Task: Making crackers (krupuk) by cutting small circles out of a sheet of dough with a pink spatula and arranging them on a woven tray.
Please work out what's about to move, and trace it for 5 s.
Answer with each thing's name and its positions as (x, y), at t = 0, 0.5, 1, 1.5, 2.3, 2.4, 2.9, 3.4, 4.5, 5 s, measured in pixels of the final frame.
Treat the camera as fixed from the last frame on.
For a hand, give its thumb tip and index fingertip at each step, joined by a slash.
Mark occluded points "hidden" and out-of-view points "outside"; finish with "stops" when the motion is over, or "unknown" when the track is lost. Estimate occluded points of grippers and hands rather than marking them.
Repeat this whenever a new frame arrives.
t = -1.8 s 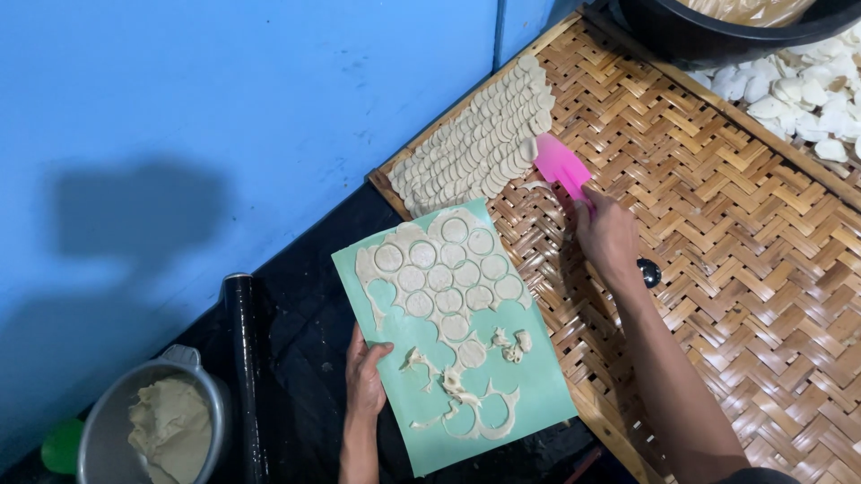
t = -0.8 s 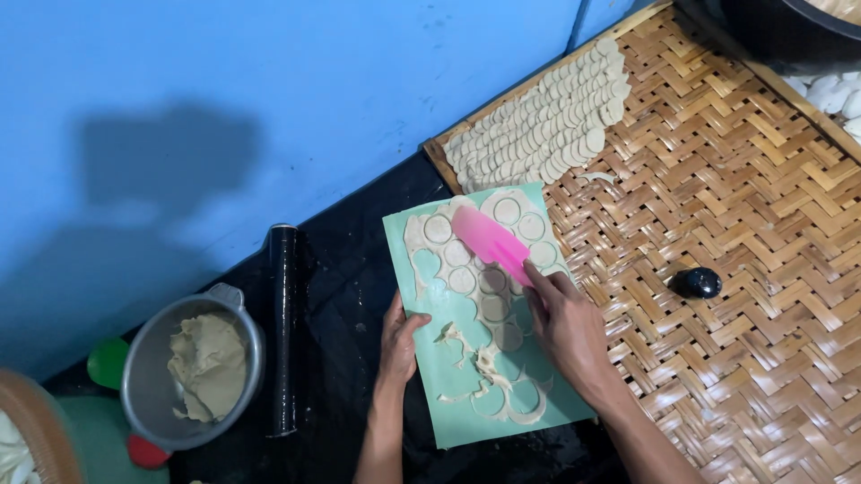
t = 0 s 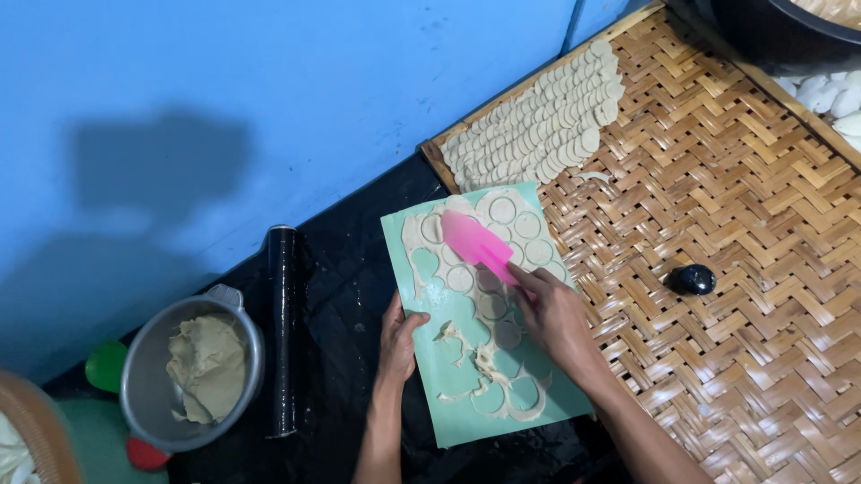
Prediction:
small dough circle: (435, 227) (439, 218) (611, 131) (604, 129) (597, 132) stops
right hand: (514, 292)/(510, 266) (521, 289)/(514, 271) (661, 203)/(673, 185) (657, 193)/(667, 177) (558, 286)/(559, 263) (553, 291)/(554, 265) (547, 292)/(544, 268) (545, 289)/(544, 269) (544, 287)/(543, 270) (533, 291)/(536, 275)

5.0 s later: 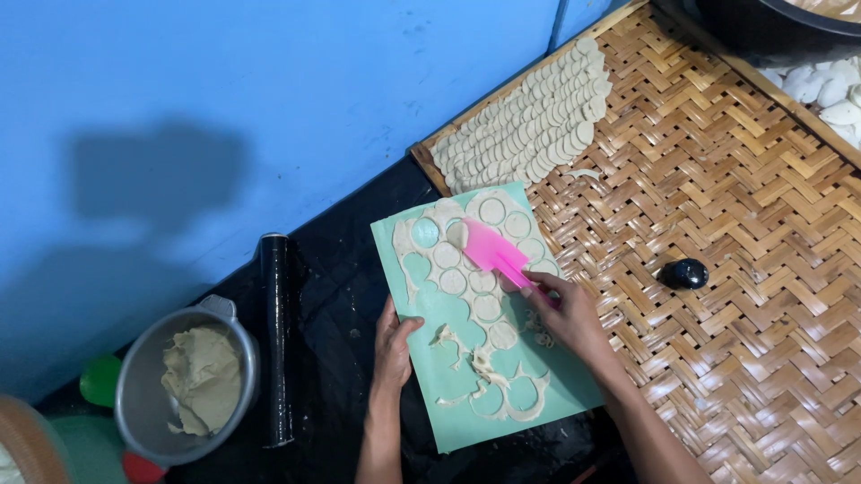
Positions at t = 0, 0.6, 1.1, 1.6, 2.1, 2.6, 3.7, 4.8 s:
small dough circle: (457, 235) (456, 228) (590, 132) (597, 118) (596, 125) (596, 125) (596, 125) hidden
small dough circle: (491, 210) (491, 210) (491, 210) (491, 210) (491, 210) (491, 210) (489, 207) (604, 117)
right hand: (526, 291)/(530, 275) (528, 293)/(515, 284) (643, 208)/(648, 194) (647, 179)/(654, 166) (657, 182)/(666, 167) (580, 267)/(583, 246) (556, 273)/(559, 258) (663, 187)/(670, 176)

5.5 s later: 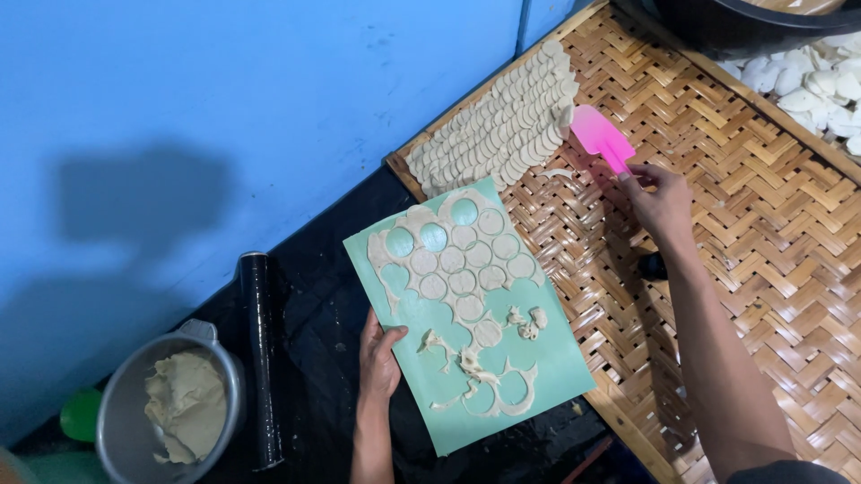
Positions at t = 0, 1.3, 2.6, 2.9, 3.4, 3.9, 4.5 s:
small dough circle: (463, 237) (463, 237) (454, 235) (458, 230) (463, 225) (454, 211) (577, 106)
right hand: (623, 176)/(631, 168) (548, 284)/(551, 264) (536, 289)/(531, 283) (537, 290)/(528, 285) (543, 288)/(530, 286) (540, 278)/(525, 273) (637, 166)/(642, 161)

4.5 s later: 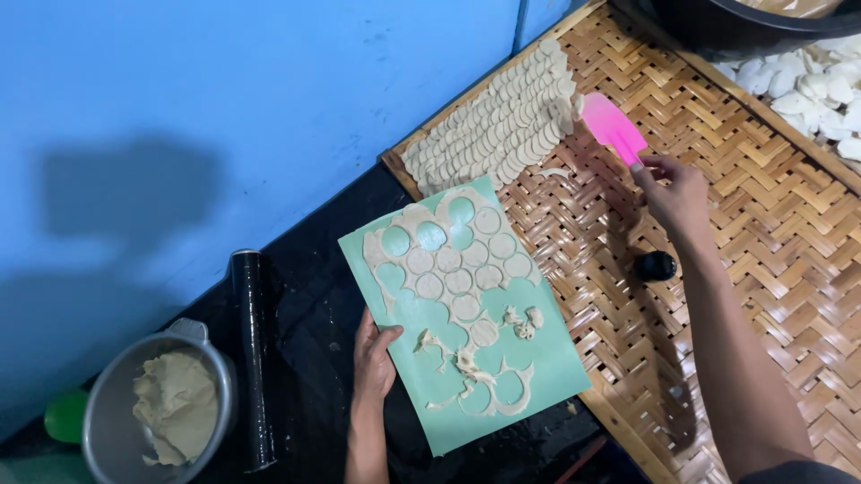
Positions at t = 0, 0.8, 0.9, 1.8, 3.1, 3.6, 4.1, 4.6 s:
small dough circle: (487, 221) (487, 221) (487, 221) (487, 221) (478, 214) (496, 188) (578, 90) (570, 92)
right hand: (636, 167)/(640, 162) (636, 167)/(644, 156) (631, 166)/(642, 155) (571, 273)/(574, 255) (549, 273)/(543, 267) (574, 260)/(562, 252) (633, 150)/(640, 144) (626, 147)/(632, 141)

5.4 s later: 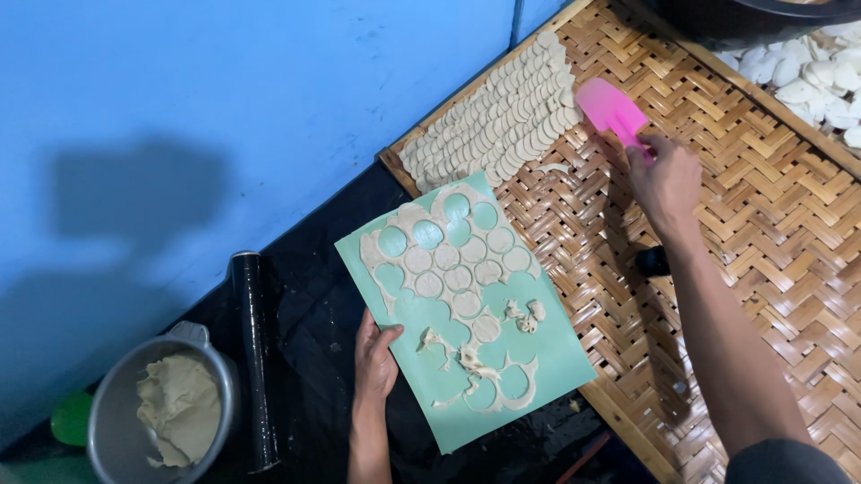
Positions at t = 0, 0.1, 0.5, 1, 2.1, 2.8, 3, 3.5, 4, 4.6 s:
small dough circle: (499, 239) (499, 239) (499, 239) (499, 239) (493, 234) (580, 82) (578, 47) (567, 45) hidden hidden
left hand: (399, 330)/(391, 291) (399, 329)/(390, 290) (393, 327)/(385, 291) (394, 327)/(384, 290) (393, 328)/(381, 290) (391, 326)/(379, 286) (391, 323)/(379, 285) (392, 323)/(381, 286) (391, 322)/(377, 284) (398, 296)/(394, 262)
right hand: (633, 147)/(642, 137) (625, 164)/(633, 151) (565, 277)/(565, 256) (581, 291)/(582, 273) (572, 294)/(568, 284) (628, 149)/(634, 142) (622, 102)/(630, 95) (615, 94)/(621, 87) (619, 128)/(623, 116) (594, 298)/(597, 273)

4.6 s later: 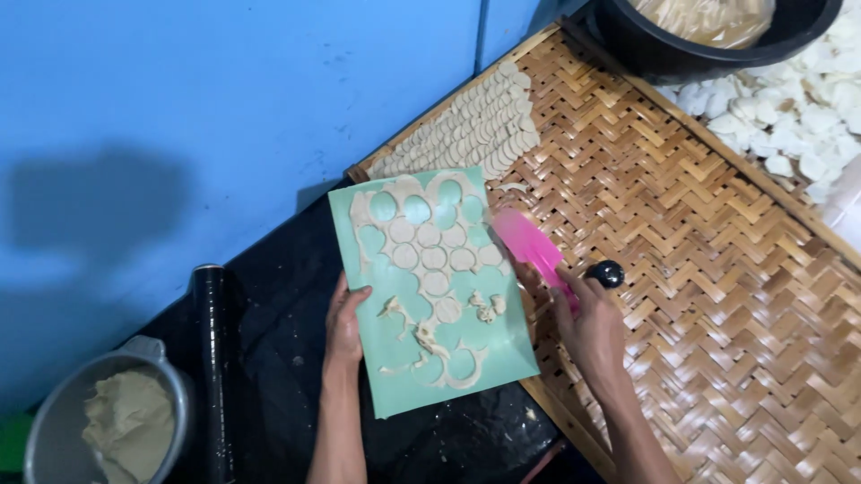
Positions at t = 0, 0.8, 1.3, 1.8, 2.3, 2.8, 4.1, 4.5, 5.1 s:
small dough circle: (490, 254) (490, 254) (479, 254) (493, 221) (548, 88) (535, 75) (529, 96) stops
right hand: (555, 292)/(557, 269) (557, 315)/(562, 299) (551, 313)/(550, 296) (564, 295)/(555, 291) (588, 148)/(596, 142) (574, 133)/(577, 129) (535, 303)/(539, 283) (542, 330)/(542, 311) (542, 327)/(546, 307)

